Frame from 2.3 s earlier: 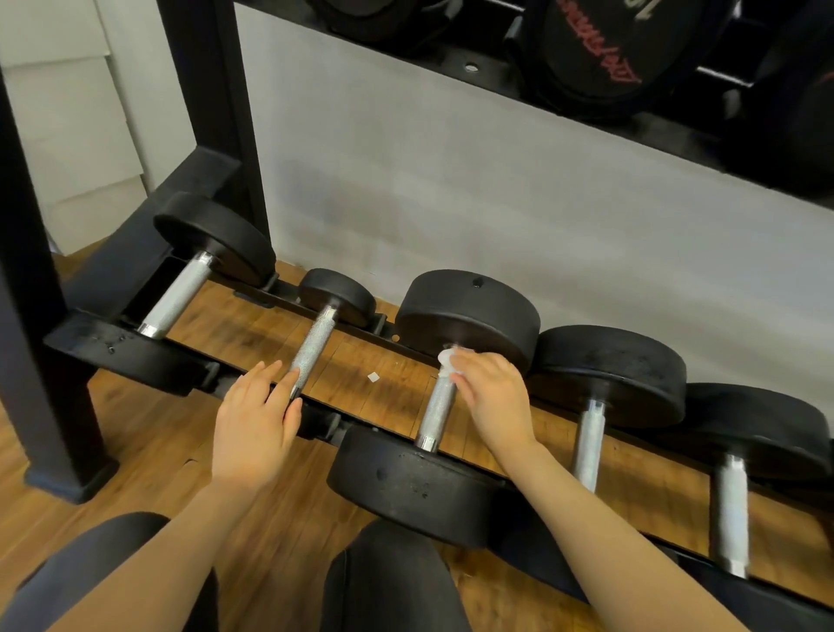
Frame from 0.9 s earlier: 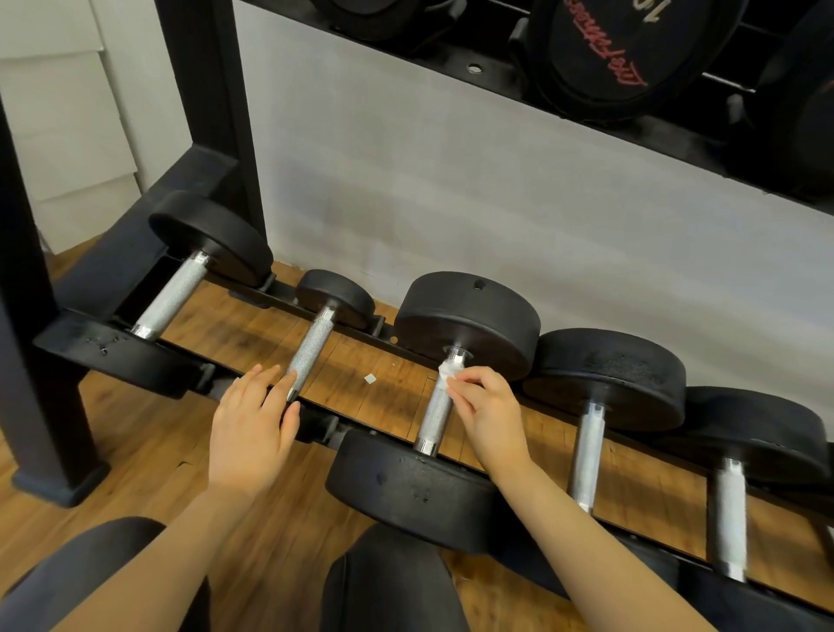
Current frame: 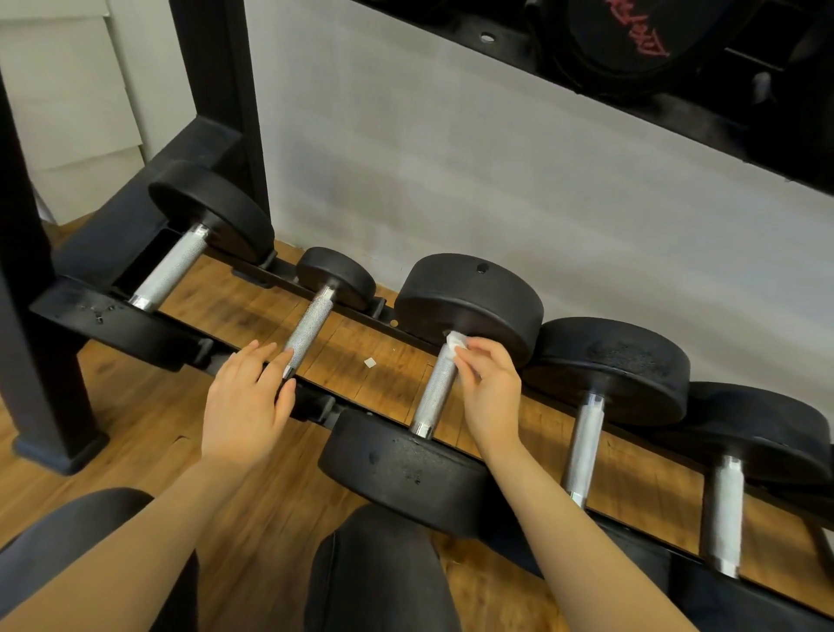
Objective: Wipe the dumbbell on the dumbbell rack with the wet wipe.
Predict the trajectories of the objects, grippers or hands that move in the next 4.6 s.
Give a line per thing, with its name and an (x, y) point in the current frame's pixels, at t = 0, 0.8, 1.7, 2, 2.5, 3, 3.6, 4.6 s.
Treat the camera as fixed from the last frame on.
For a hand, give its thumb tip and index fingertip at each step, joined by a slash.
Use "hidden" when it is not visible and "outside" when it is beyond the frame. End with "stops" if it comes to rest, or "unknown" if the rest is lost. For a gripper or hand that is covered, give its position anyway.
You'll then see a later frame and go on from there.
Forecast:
small white wet wipe: (456, 343) (454, 354) (451, 375) (443, 372) (430, 370) (425, 378) (415, 393) (425, 386)
right hand: (459, 359)/(460, 344) (453, 366)/(454, 345) (450, 374)/(447, 363) (445, 377)/(441, 365) (436, 389)/(431, 377) (437, 393)/(425, 375) (434, 420)/(414, 395) (444, 409)/(427, 382)

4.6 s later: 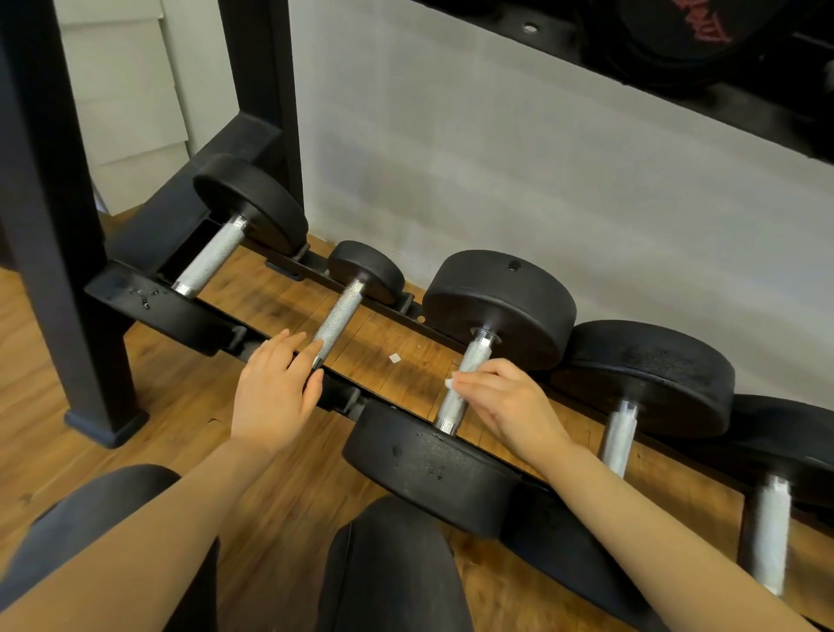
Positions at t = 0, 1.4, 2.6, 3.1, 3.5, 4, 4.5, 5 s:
small white wet wipe: (451, 383) (460, 377) (479, 373) (462, 405) (457, 416) (454, 404) (445, 410) (438, 420)
right hand: (469, 408)/(453, 379) (470, 389)/(460, 375) (485, 377)/(478, 365) (468, 410)/(460, 398) (464, 417)/(451, 404) (464, 414)/(454, 402) (455, 424)/(444, 412) (450, 437)/(438, 425)

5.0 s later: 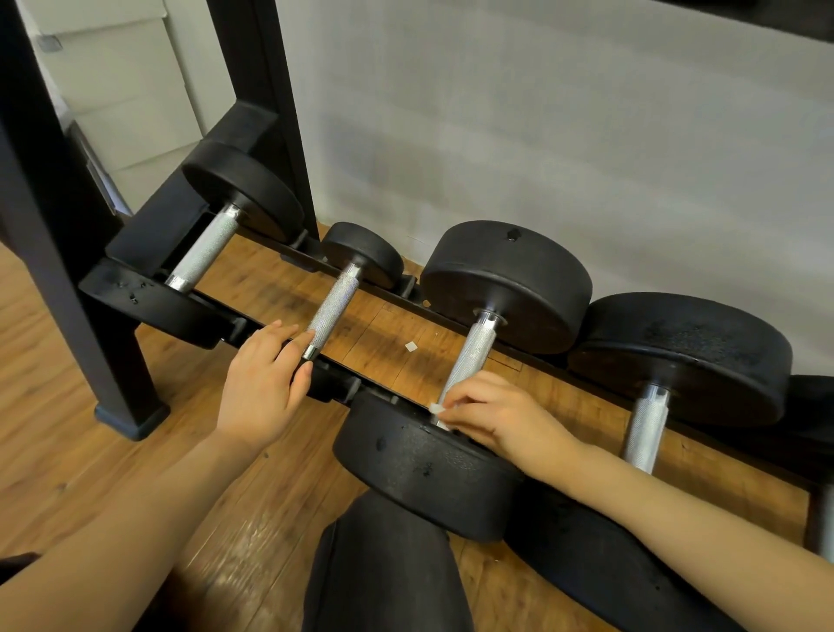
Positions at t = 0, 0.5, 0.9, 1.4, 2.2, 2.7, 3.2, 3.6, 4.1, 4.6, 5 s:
small white wet wipe: (437, 410) (434, 391) (427, 408) (436, 414) (444, 374) (437, 390) (403, 357) (325, 285) (336, 286) (340, 277) (338, 279)
left hand: (306, 361)/(305, 337) (306, 361)/(305, 338) (306, 360)/(305, 338) (305, 360)/(304, 339) (306, 361)/(303, 340) (305, 361)/(304, 340) (305, 353)/(304, 337) (215, 295)/(218, 273) (170, 273)/(168, 252) stops
right hand: (450, 428)/(436, 415) (443, 404)/(433, 392) (434, 412)/(427, 405) (437, 408)/(428, 404) (459, 390)/(443, 370) (453, 397)/(435, 382) (415, 365)/(402, 344) (343, 309)/(323, 281) (365, 324)/(345, 287) (347, 298)/(343, 273) (337, 301)/(334, 281)

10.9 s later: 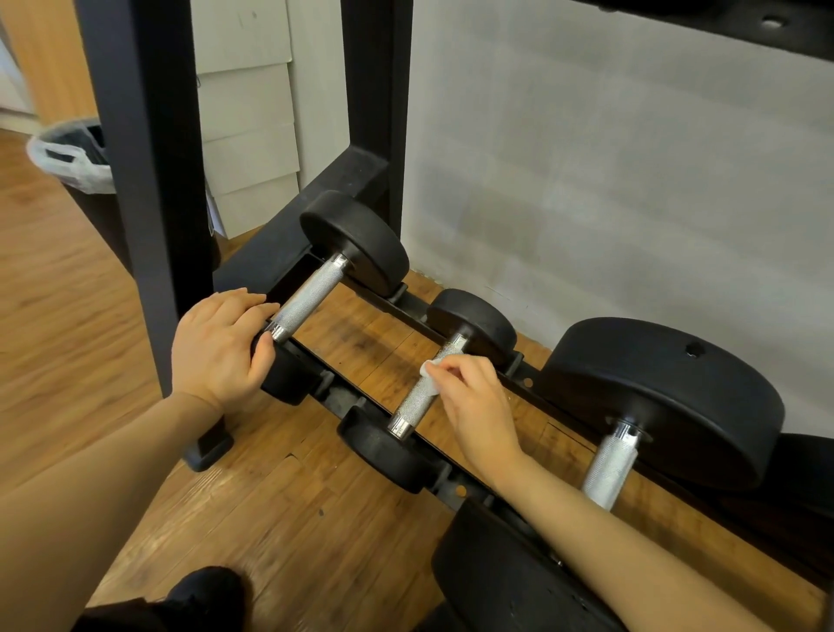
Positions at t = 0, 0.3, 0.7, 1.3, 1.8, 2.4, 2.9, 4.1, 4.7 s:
small white wet wipe: (429, 369) (416, 383) (414, 384) (400, 398) (420, 373) (421, 375) (419, 384) (414, 397) (404, 405)
right hand: (449, 386)/(429, 372) (432, 400)/(417, 377) (426, 394)/(415, 373) (420, 413)/(400, 397) (437, 398)/(424, 367) (428, 407)/(416, 383) (421, 404)/(408, 380) (421, 410)/(414, 397) (413, 418)/(407, 406)

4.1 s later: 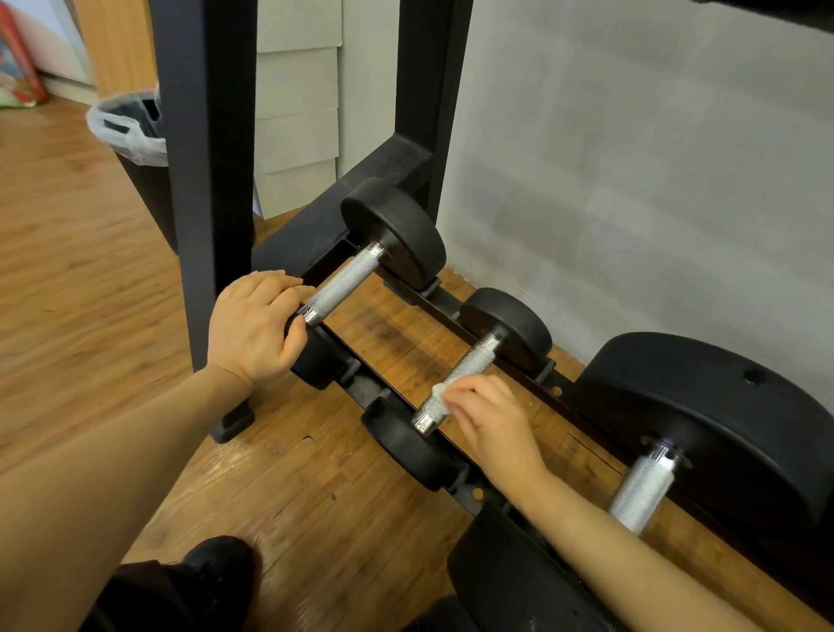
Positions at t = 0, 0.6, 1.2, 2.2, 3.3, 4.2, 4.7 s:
small white wet wipe: (440, 395) (431, 402) (429, 401) (417, 417) (418, 419) (362, 273) (357, 267)
left hand: (304, 310)/(308, 290) (304, 310)/(308, 290) (303, 312)/(308, 290) (303, 310)/(308, 291) (304, 311)/(306, 295) (302, 313)/(305, 279) (295, 305)/(284, 269)
right hand: (446, 409)/(441, 394) (438, 416)/(433, 403) (437, 414)/(431, 397) (429, 427)/(414, 405) (417, 432)/(417, 429) (367, 271)/(363, 270) (363, 300)/(362, 271)

